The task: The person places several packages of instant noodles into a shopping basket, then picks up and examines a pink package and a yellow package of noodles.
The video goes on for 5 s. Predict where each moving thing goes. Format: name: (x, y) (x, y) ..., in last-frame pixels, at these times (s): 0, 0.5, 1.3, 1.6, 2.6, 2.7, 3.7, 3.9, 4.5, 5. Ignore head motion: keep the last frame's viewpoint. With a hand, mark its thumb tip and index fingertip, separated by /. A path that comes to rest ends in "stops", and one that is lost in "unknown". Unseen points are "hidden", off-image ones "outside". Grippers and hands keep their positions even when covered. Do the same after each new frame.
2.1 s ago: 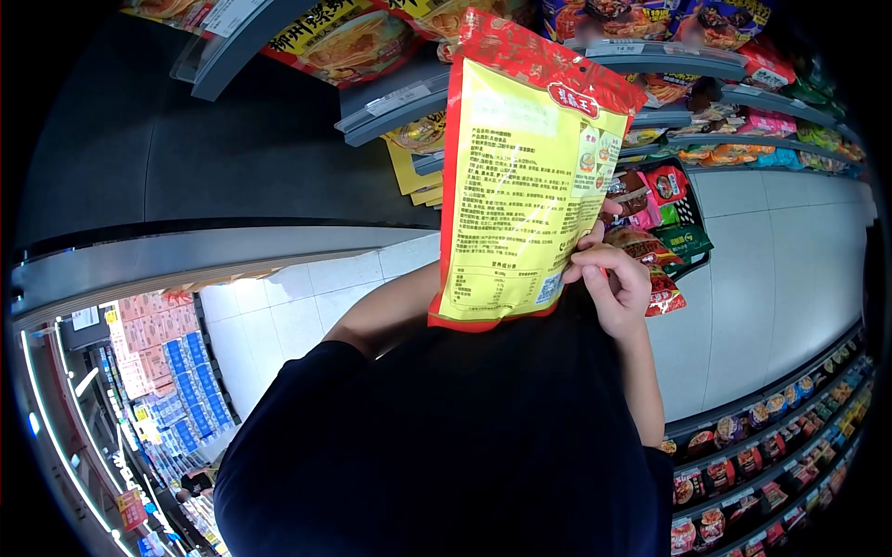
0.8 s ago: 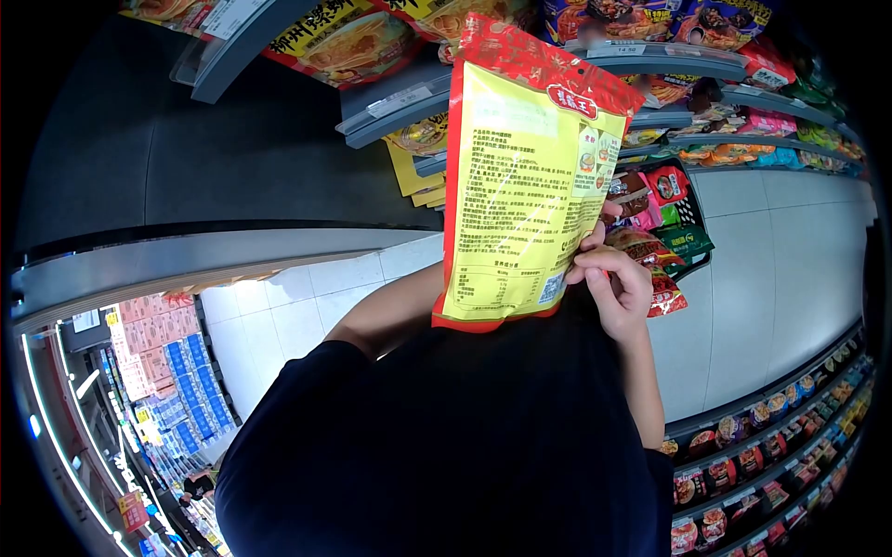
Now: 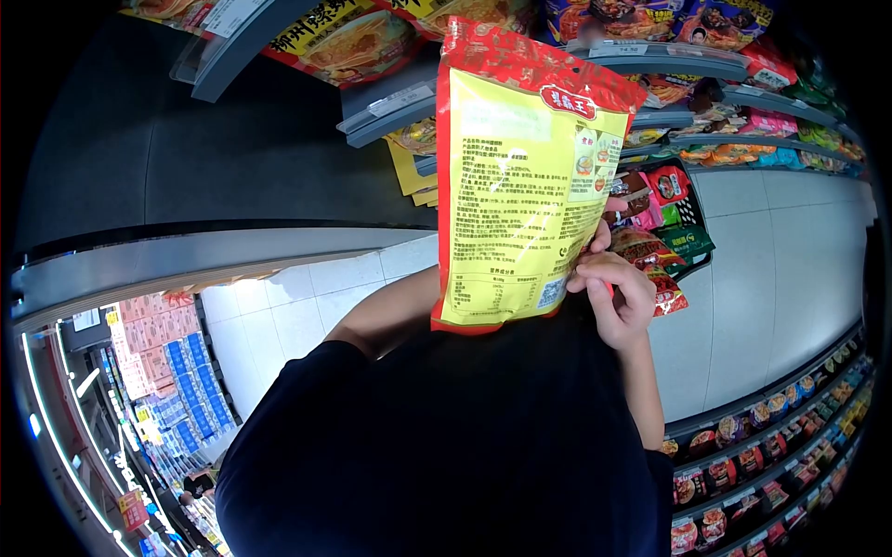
yellow noodle package with red border: (523, 185) (522, 187) (520, 186) (522, 185) (529, 190) (530, 190) (547, 196) (548, 197) (552, 206) (547, 206)
left hand: (557, 196)/(621, 209) (557, 194)/(620, 210) (564, 201)/(616, 203) (570, 206)/(623, 213) (574, 215)/(628, 204) (573, 216)/(625, 207) (581, 217)/(629, 230) (583, 222)/(625, 234) (574, 227)/(617, 244) (575, 236)/(611, 249)

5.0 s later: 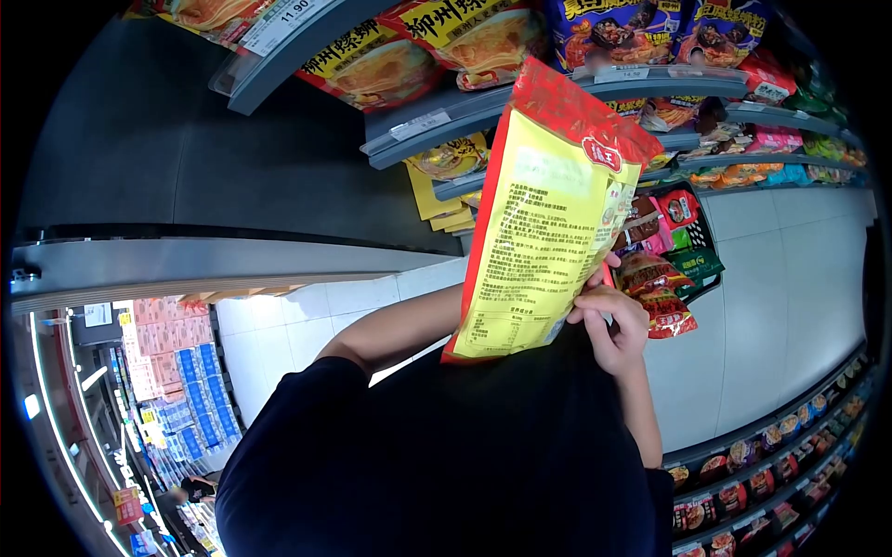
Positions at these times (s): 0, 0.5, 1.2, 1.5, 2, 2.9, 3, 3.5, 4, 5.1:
yellow noodle package with red border: (552, 223) (552, 219) (547, 209) (554, 212) (560, 212) (549, 216) (546, 216) (539, 210) (539, 205) (547, 211)
left hand: (577, 249)/(614, 263) (577, 232)/(622, 250) (572, 223)/(623, 241) (573, 218)/(626, 247) (587, 241)/(627, 254) (578, 243)/(619, 254) (577, 242)/(618, 254) (565, 229)/(614, 248) (565, 222)/(616, 243) (585, 241)/(628, 246)
right hand: (586, 306)/(580, 301) (589, 300)/(581, 296) (585, 292)/(579, 290) (591, 292)/(582, 291) (590, 295)/(584, 292) (584, 295)/(575, 291) (582, 294)/(574, 290) (577, 289)/(569, 285) (582, 285)/(570, 279) (586, 291)/(574, 285)

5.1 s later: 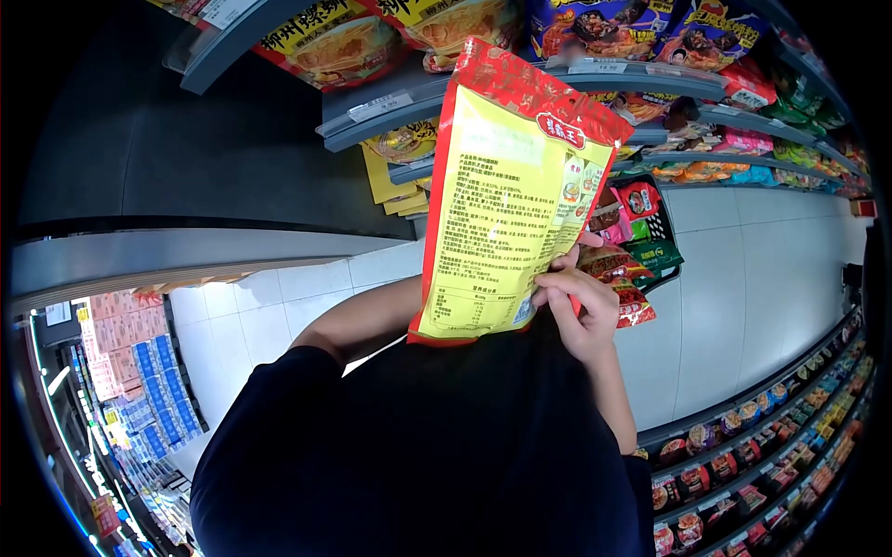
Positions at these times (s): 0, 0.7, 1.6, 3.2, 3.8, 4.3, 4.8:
left hand: (554, 236)/(596, 241) (543, 213)/(592, 238) (539, 208)/(586, 235) (549, 220)/(569, 248) stops

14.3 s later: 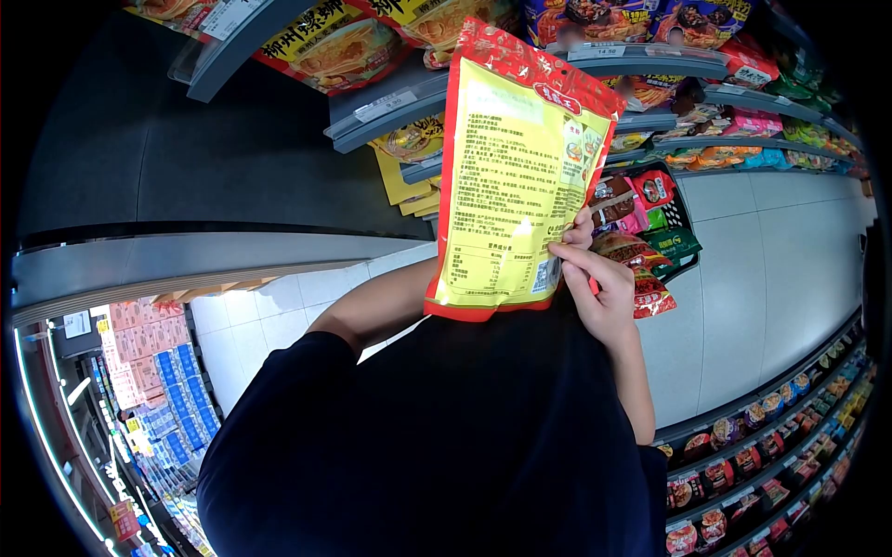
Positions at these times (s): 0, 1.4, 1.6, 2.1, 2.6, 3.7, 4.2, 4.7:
left hand: (553, 204)/(577, 219) (555, 202)/(573, 220) (552, 203)/(569, 224) (555, 200)/(564, 227) (552, 199)/(564, 226) (553, 199)/(558, 229) stops

